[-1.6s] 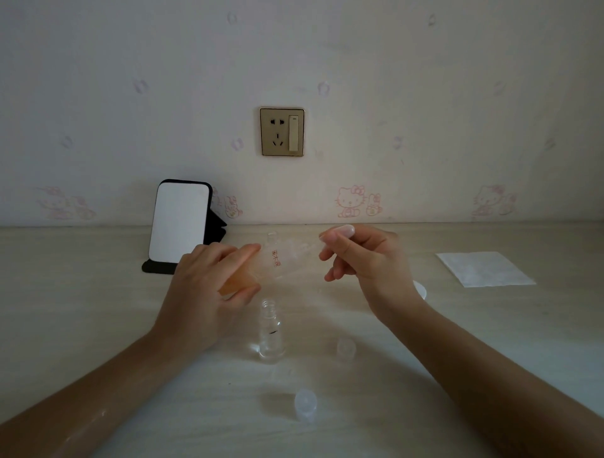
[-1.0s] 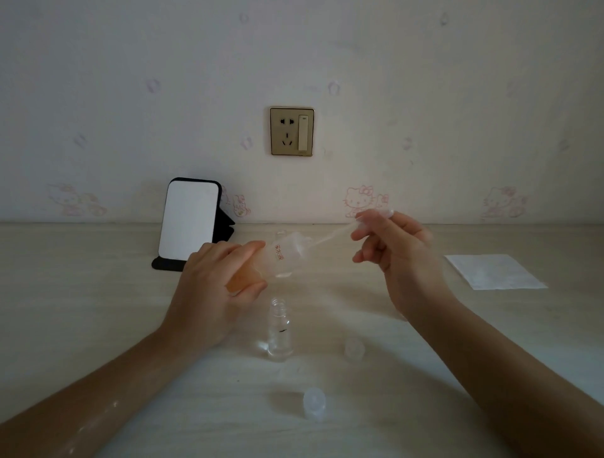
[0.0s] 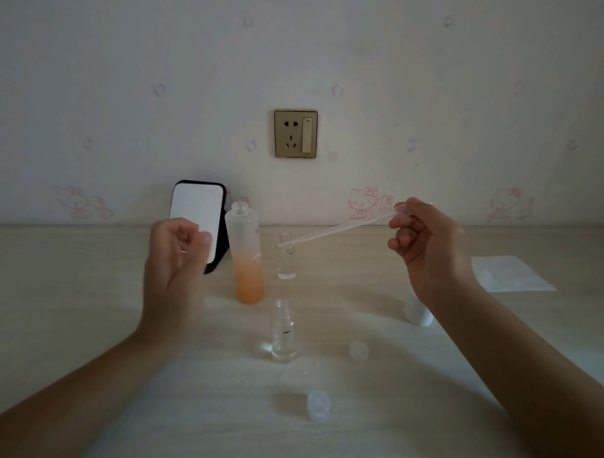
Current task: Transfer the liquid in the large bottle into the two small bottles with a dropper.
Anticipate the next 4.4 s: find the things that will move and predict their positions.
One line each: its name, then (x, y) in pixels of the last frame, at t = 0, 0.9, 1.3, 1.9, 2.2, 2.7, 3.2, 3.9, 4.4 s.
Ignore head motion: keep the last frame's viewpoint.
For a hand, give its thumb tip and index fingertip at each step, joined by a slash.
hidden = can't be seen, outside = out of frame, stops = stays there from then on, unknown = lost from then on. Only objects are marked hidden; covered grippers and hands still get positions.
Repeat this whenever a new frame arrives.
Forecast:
large frosted orange bottle: (245, 252) (245, 252) (245, 252) (245, 252) (245, 252) (246, 253) (246, 249) (258, 262) (272, 267)
clear plastic dropper: (349, 225) (351, 239) (348, 241) (354, 232) (353, 234) (354, 228) (355, 217) (356, 221) (314, 253)
small clear glass bottle: (283, 331) (254, 306) (260, 309) (263, 304) (282, 331) stops
left hand: (203, 238)/(201, 234) (267, 323)/(271, 290) (271, 327)/(279, 295) (277, 327)/(272, 296) (300, 359)/(285, 316) (254, 258)/(244, 233) (254, 273)/(247, 238) (260, 283)/(258, 244) (270, 288)/(266, 247)
right hand: (403, 202)/(397, 210) (405, 202)/(403, 212) (388, 205)/(384, 217) (407, 198)/(403, 211) (401, 202)/(398, 214) (403, 203)/(395, 212) (413, 199)/(405, 207) (397, 204)/(390, 208) (333, 243)/(329, 253)

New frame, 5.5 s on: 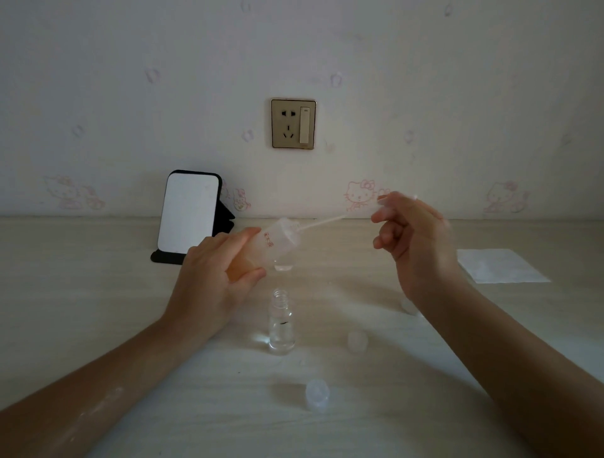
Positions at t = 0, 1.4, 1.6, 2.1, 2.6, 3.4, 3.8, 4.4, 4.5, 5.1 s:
large frosted orange bottle: (259, 249) (242, 242) (242, 242) (242, 242) (242, 242) (242, 242) (242, 242) (243, 243) (248, 249) (264, 262)
clear plastic dropper: (343, 217) (353, 221) (352, 224) (353, 229) (351, 241) (354, 224) (353, 224) (347, 210) (352, 208) (335, 232)
small clear glass bottle: (281, 322) (279, 320) (268, 295) (261, 293) (267, 303) (283, 319) stops
left hand: (262, 272)/(257, 234) (294, 345)/(293, 306) (284, 316)/(283, 290) (278, 305)/(280, 291) (288, 320)/(291, 299) (287, 318)/(269, 293) (241, 247)/(224, 222) (250, 269)/(246, 236) (248, 273)/(244, 237) (253, 284)/(256, 247)
right hand: (383, 201)/(378, 204) (409, 193)/(405, 204) (409, 192)/(406, 204) (400, 195)/(393, 206) (388, 196)/(386, 207) (403, 193)/(394, 205) (400, 196)/(389, 205) (406, 193)/(397, 200) (412, 192)/(406, 198) (368, 207)/(361, 214)

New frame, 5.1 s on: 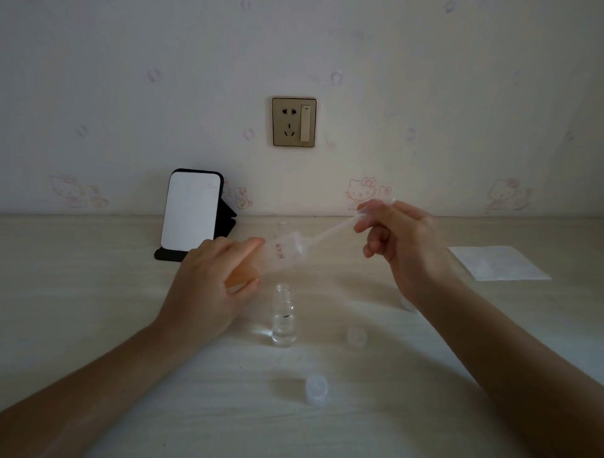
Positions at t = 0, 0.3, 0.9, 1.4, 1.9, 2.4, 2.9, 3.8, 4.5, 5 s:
large frosted orange bottle: (265, 260) (268, 258) (268, 257) (265, 256) (241, 238) stops
clear plastic dropper: (335, 229) (313, 245) (317, 241) (318, 237) (350, 206) (350, 216) (351, 218) (351, 225) (352, 229) (354, 218)
small clear glass bottle: (284, 315) (284, 315) (284, 315) (284, 315) (284, 315) (284, 315) (284, 315) (258, 286) (263, 291) (283, 313)
left hand: (254, 281)/(258, 244) (256, 281)/(260, 245) (258, 282)/(259, 242) (258, 281)/(258, 240) (250, 263)/(245, 231) (245, 258)/(225, 230) (299, 349)/(291, 280) (266, 308)/(265, 273) (270, 313)/(274, 276) (299, 345)/(283, 304)
right hand: (367, 205)/(360, 212) (333, 231)/(327, 239) (342, 224)/(335, 232) (342, 222)/(336, 229) (411, 191)/(410, 196) (403, 194)/(397, 202) (409, 193)/(404, 202) (402, 194)/(395, 204) (399, 187)/(397, 205) (407, 190)/(401, 200)

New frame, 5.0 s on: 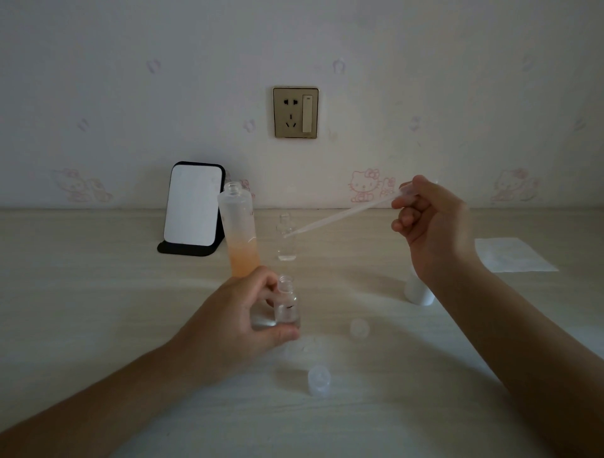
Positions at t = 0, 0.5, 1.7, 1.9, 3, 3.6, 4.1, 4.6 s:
large frosted orange bottle: (241, 233) (241, 233) (261, 254) (266, 256) (266, 254) (245, 239) (235, 239) (235, 234)
clear plastic dropper: (357, 210) (354, 212) (347, 213) (325, 229) (314, 234) (348, 194) (348, 203) (350, 206)
left hand: (301, 337)/(285, 296) (242, 244)/(220, 219) (254, 278)/(254, 240) (259, 278)/(255, 240) (261, 276)/(255, 236) (250, 264)/(245, 227) (253, 266)/(240, 241) (257, 267)/(255, 263)
right hand: (411, 180)/(404, 191) (405, 183)/(398, 194) (386, 190)/(380, 197) (353, 208)/(345, 218) (338, 219)/(335, 231) (402, 182)/(396, 190) stops

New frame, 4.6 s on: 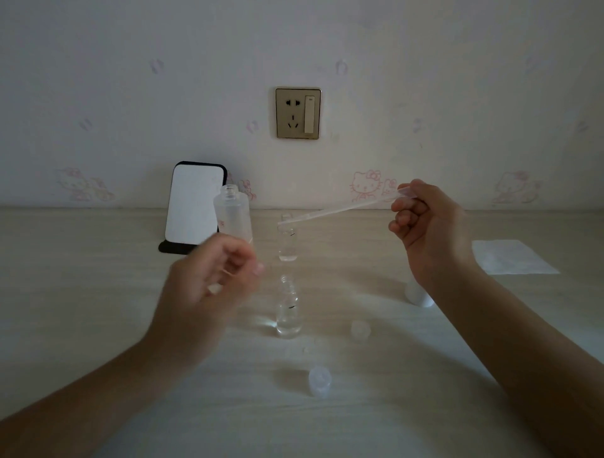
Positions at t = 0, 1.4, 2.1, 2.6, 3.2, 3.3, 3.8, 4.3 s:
large frosted orange bottle: (235, 225) (235, 225) (235, 225) (235, 225) (236, 235) (239, 238) (253, 250) (261, 256)
clear plastic dropper: (351, 207) (360, 230) (360, 207) (356, 207) (358, 199) (357, 199) (347, 210) (309, 239)
small clear glass bottle: (288, 307) (280, 294) (286, 302) stops
left hand: (258, 267)/(256, 264) (294, 313)/(298, 272) (305, 327)/(288, 288) (237, 245)/(216, 223) (242, 260)/(235, 225) (239, 264)/(235, 230) (243, 273)/(243, 234) (250, 278)/(251, 237)
right hand: (406, 186)/(401, 190) (402, 181)/(401, 192) (413, 182)/(406, 189) (409, 181)/(403, 191) (414, 182)/(412, 190) (416, 182)/(415, 188) (390, 187)/(382, 197) (332, 229)/(326, 237)

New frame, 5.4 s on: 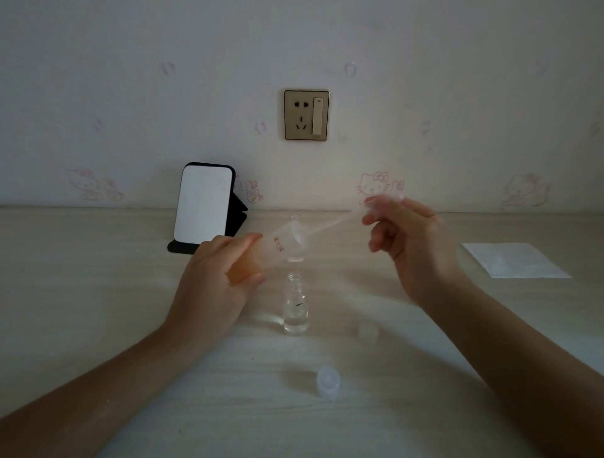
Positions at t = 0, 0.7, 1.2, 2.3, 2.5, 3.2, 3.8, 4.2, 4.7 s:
large frosted orange bottle: (266, 251) (242, 238) (243, 235) (243, 235) (243, 235) (243, 235) (244, 239) (241, 235) (252, 248)
clear plastic dropper: (342, 220) (357, 208) (361, 209) (364, 222) (367, 224) (367, 213) (357, 214) (349, 217) (366, 206)
small clear glass bottle: (295, 304) (295, 304) (295, 304) (275, 284) (280, 292) (293, 302) stops
left hand: (261, 275)/(258, 235) (261, 262)/(240, 230) (310, 317)/(294, 263) (295, 299)/(286, 275) (295, 306)/(294, 279) (308, 324)/(304, 273) (255, 265)/(229, 222) (251, 266)/(243, 225) (244, 272)/(245, 227)
right hand: (372, 203)/(366, 207) (411, 187)/(403, 195) (415, 186)/(411, 193) (415, 188)/(409, 196) (410, 183)/(406, 197) (421, 184)/(415, 194) (409, 190)/(400, 200) (403, 193)/(396, 203) (417, 189)/(411, 196)

